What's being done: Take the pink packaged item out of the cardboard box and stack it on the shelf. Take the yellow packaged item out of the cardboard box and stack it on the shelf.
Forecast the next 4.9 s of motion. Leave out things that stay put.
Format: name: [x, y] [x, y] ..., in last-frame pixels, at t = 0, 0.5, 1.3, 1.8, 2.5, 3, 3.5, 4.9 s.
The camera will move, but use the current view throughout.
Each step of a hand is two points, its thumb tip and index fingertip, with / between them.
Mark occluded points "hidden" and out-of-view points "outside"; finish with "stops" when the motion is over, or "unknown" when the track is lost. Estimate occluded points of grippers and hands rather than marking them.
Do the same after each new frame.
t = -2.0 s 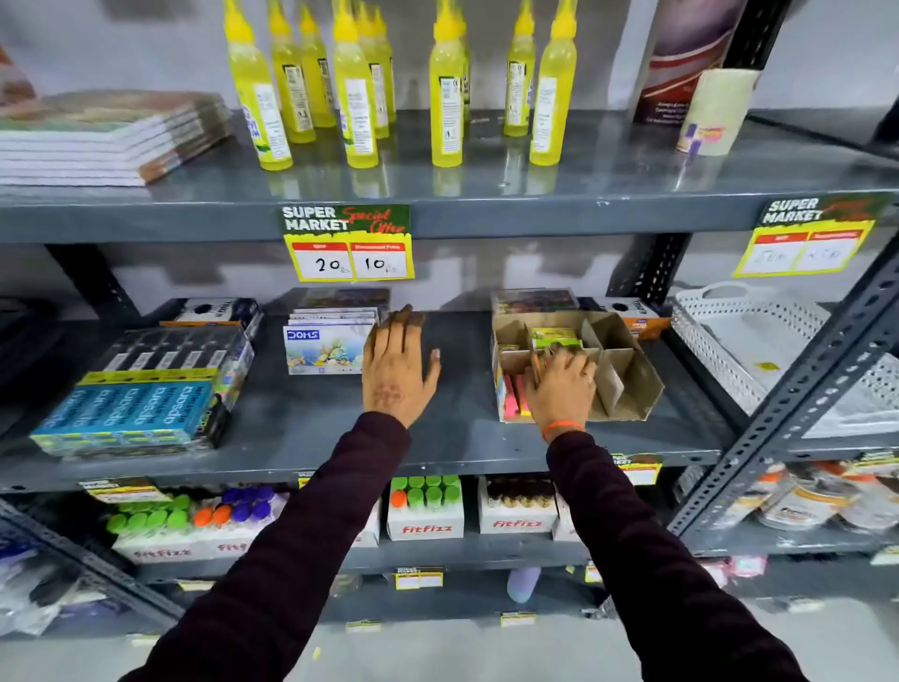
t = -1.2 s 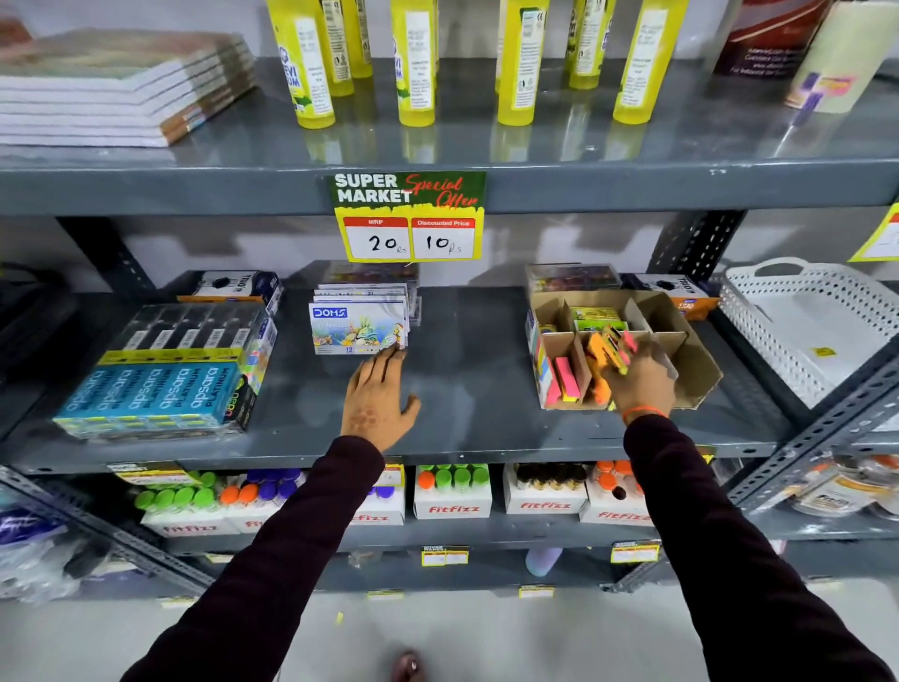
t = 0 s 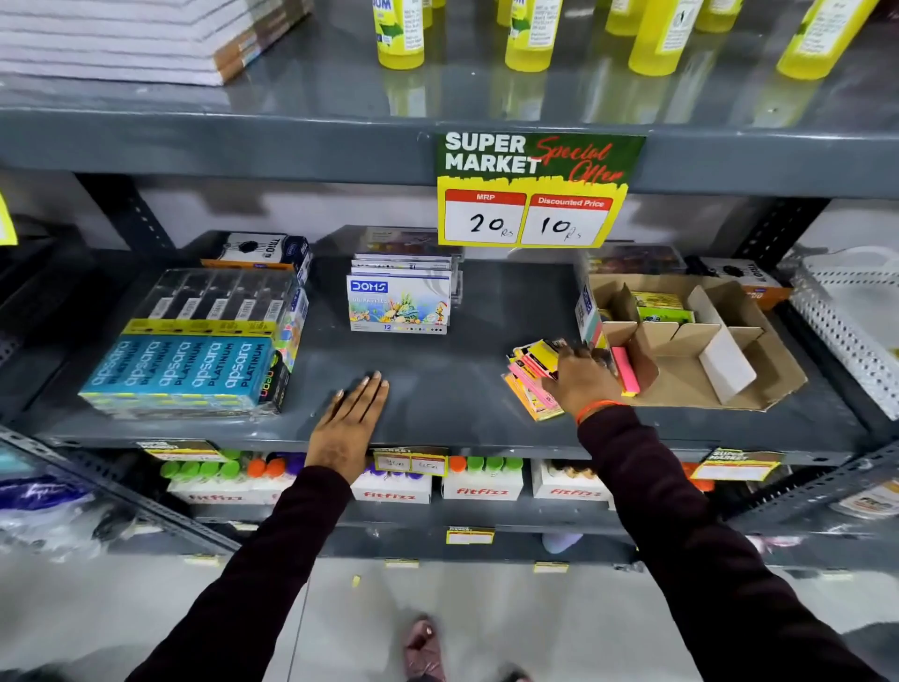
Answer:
pink packet: [531, 382] [484, 368] [455, 358] [455, 358] [455, 358] [455, 358] [455, 358] hidden
pink packet: hidden hidden hidden hidden hidden [534, 369] [534, 369] [454, 355]
orange packet: hidden hidden [528, 389] [459, 365] [441, 405] stops
yellow packet: [538, 357] [539, 357] [540, 357] [540, 357] [534, 360] [518, 320] [523, 329] [530, 330]
left hand: [341, 434]/[379, 375] [362, 432]/[379, 373] [348, 439]/[379, 373] [359, 438]/[378, 374] [347, 435]/[379, 373] [354, 440]/[377, 374] [355, 440]/[377, 374] [361, 451]/[378, 375]
right hand: [545, 378]/[567, 350] [496, 359]/[490, 342] [527, 378]/[562, 349] [479, 376]/[467, 359] [533, 377]/[562, 355] [531, 318]/[534, 306] [539, 340]/[535, 329] [478, 365]/[472, 352]

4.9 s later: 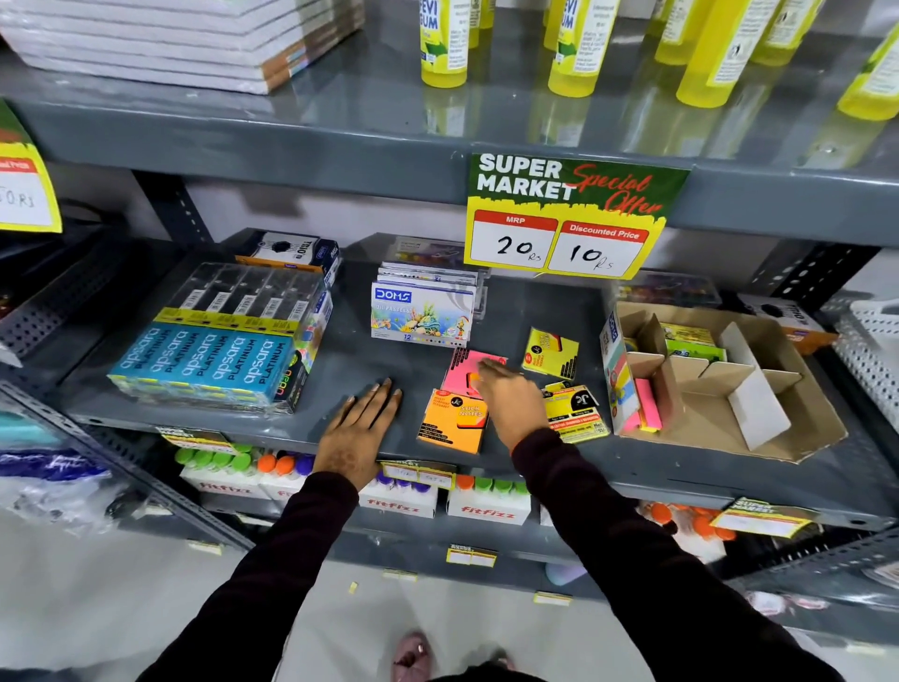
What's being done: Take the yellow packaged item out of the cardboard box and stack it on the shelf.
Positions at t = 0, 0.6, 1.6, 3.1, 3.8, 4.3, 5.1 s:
orange packet: hidden hidden [529, 404] [533, 377] [553, 417] [553, 417] [546, 427]
yellow packet: [573, 412] [544, 397] [454, 422] [454, 422] [449, 422] [544, 348] [552, 353]
left hand: [369, 459]/[393, 384] [359, 447]/[394, 384] [360, 445]/[391, 384] [365, 448]/[393, 384] [359, 438]/[394, 382] [361, 450]/[393, 390] [362, 446]/[394, 384]
right hand: [495, 384]/[490, 370] [559, 399]/[565, 383] [530, 414]/[551, 388] [539, 398]/[527, 371] [455, 454]/[472, 390] [544, 372]/[560, 334] [534, 445]/[540, 395]

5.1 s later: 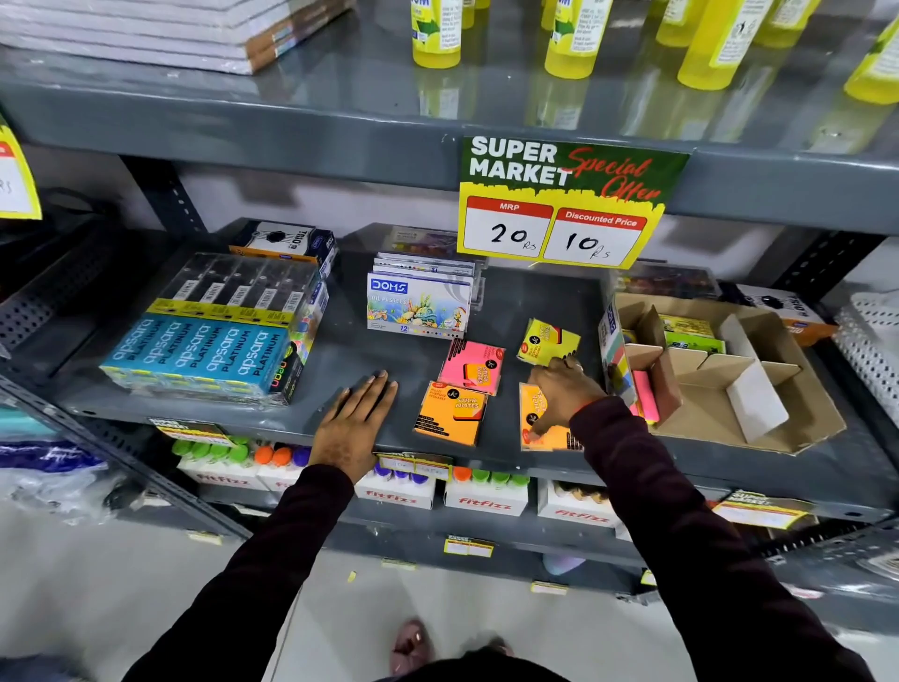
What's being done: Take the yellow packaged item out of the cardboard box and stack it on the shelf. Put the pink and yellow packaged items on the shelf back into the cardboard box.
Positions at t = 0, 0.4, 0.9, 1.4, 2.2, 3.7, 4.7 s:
pink packet: [472, 366] [472, 366] [472, 366] [472, 366] [472, 366] [469, 361] [703, 371]
orange packet: [542, 419] [462, 402] [443, 411] [446, 411] [682, 363] [694, 415] [694, 415]
right hand: [530, 436]/[537, 387] [474, 372]/[458, 364] [432, 437]/[454, 386] [433, 442]/[464, 386] [643, 387]/[727, 386] [473, 393]/[489, 345] [680, 379]/[706, 392]

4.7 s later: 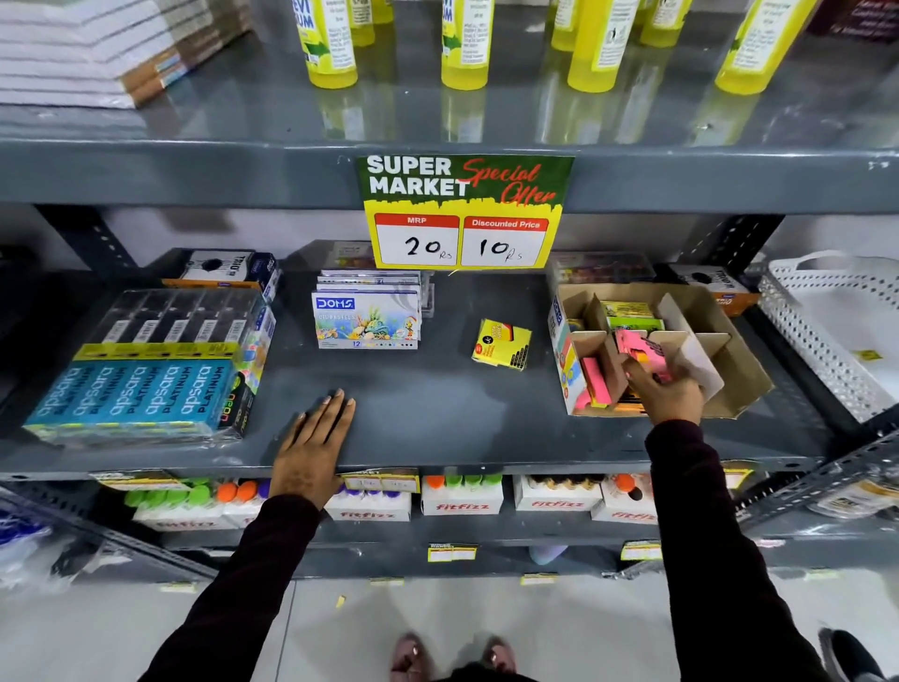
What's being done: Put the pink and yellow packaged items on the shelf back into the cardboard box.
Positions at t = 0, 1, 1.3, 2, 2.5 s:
pink packet: [641, 352] [635, 390] [635, 390] [635, 390] hidden
yellow packet: [501, 345] [497, 342] [493, 347] [641, 338] [642, 362]
left hand: [316, 462]/[345, 398] [316, 459]/[346, 397] [320, 461]/[346, 397] [315, 458]/[345, 396] [317, 441]/[346, 392]
right hand: [625, 361]/[651, 369] [499, 370]/[512, 327] [495, 377]/[512, 337] [615, 358]/[671, 367] [635, 366]/[667, 368]

